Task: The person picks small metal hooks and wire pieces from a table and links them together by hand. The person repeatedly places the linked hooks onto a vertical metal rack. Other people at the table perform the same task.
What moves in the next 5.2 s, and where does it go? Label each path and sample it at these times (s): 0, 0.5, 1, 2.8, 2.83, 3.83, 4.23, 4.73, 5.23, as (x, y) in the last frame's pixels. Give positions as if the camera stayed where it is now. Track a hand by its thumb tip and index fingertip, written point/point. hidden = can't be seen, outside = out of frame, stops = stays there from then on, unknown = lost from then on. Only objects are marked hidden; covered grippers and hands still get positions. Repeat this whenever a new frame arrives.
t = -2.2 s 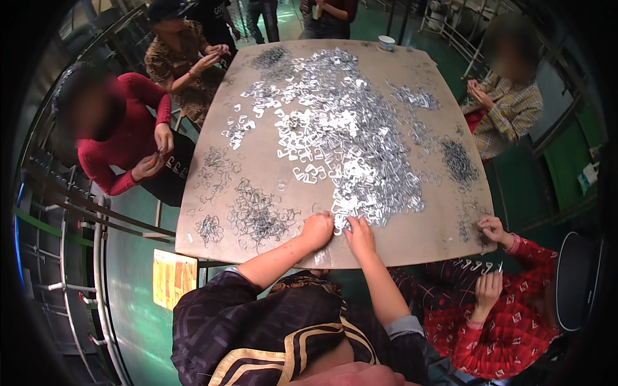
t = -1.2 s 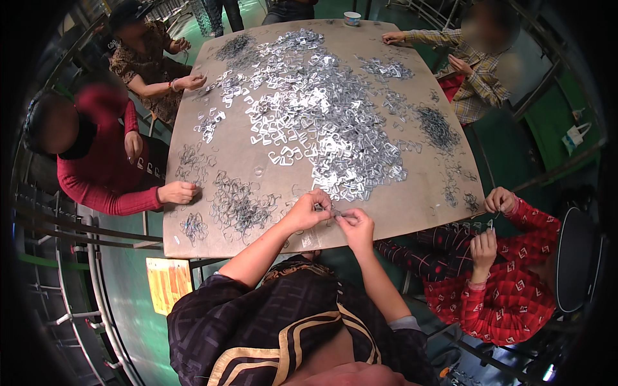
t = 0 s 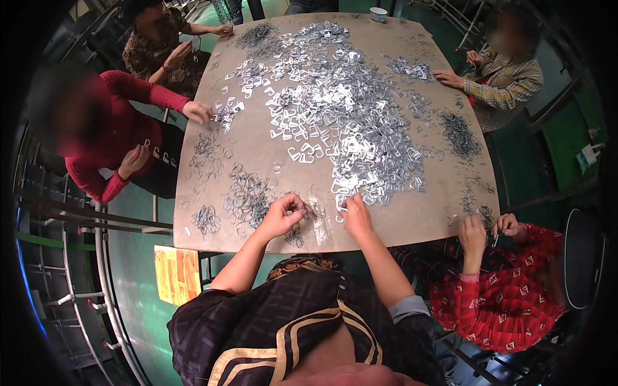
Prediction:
linked metal hooks with wire: (307, 209) (324, 214) (351, 211) (429, 313) (431, 319) (428, 357) (427, 366) outside outside
left hand: (304, 212)/(300, 212) (324, 218)/(323, 215) (348, 216)/(346, 213) (428, 306)/(430, 307) (429, 314)/(432, 315) (430, 354)/(431, 354) (431, 365)/(431, 365) outside outside
right hand: (341, 211)/(345, 206) (346, 207)/(346, 206) (356, 202)/(356, 207) (425, 318)/(432, 318) (429, 329)/(435, 330) outside outside outside outside

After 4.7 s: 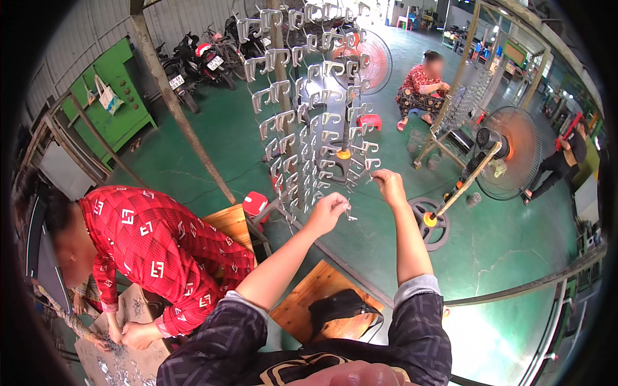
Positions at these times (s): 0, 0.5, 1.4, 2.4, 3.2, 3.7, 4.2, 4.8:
linked metal hooks with wire: (350, 211) (356, 210) (358, 206) (351, 189) hidden hidden hidden hidden
left hand: (346, 205)/(346, 206) (354, 200)/(355, 201) (356, 197)/(358, 198) (320, 274)/(323, 264) (250, 368)/(249, 363) outside outside outside
right hand: (375, 179)/(373, 174) (367, 191)/(364, 185) (366, 191)/(360, 184) (362, 176)/(361, 168) (284, 280)/(283, 274) outside outside outside

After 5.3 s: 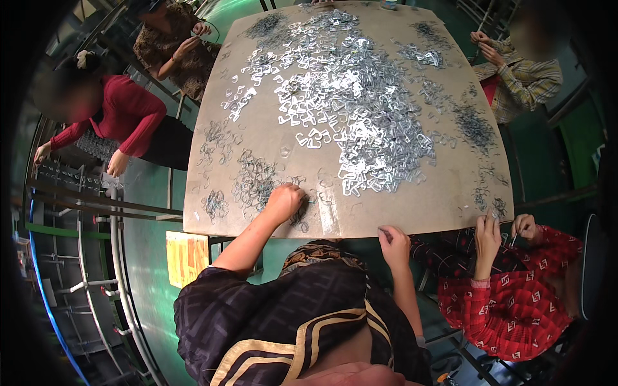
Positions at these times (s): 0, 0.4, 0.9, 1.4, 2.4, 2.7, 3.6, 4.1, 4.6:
small metal hook with wire: hidden (359, 194) (377, 183) (434, 254) (423, 375) (426, 366) outside outside outside
left hand: (300, 202)/(301, 197) (304, 202)/(304, 200) (329, 191)/(328, 187) (428, 254)/(430, 249) (423, 371)/(427, 373) (425, 362)/(429, 364) outside outside outside
right hand: (380, 232)/(382, 229) (358, 201)/(363, 189) (378, 192)/(380, 181) (429, 259)/(447, 250) outside outside outside stops

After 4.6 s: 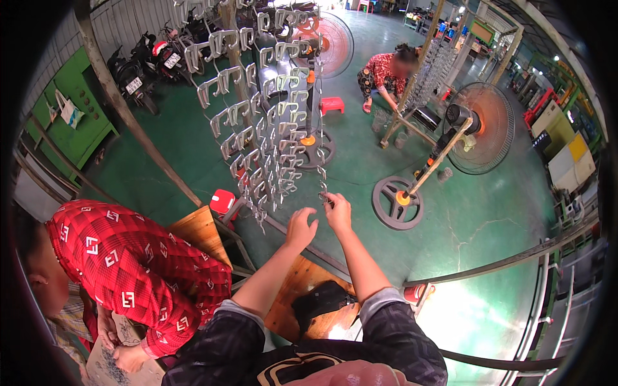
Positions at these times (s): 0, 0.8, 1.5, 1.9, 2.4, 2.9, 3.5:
left hand: (315, 221)/(314, 213) (268, 342)/(267, 338) outside outside outside outside outside
right hand: (325, 204)/(322, 194) outside outside outside outside outside outside

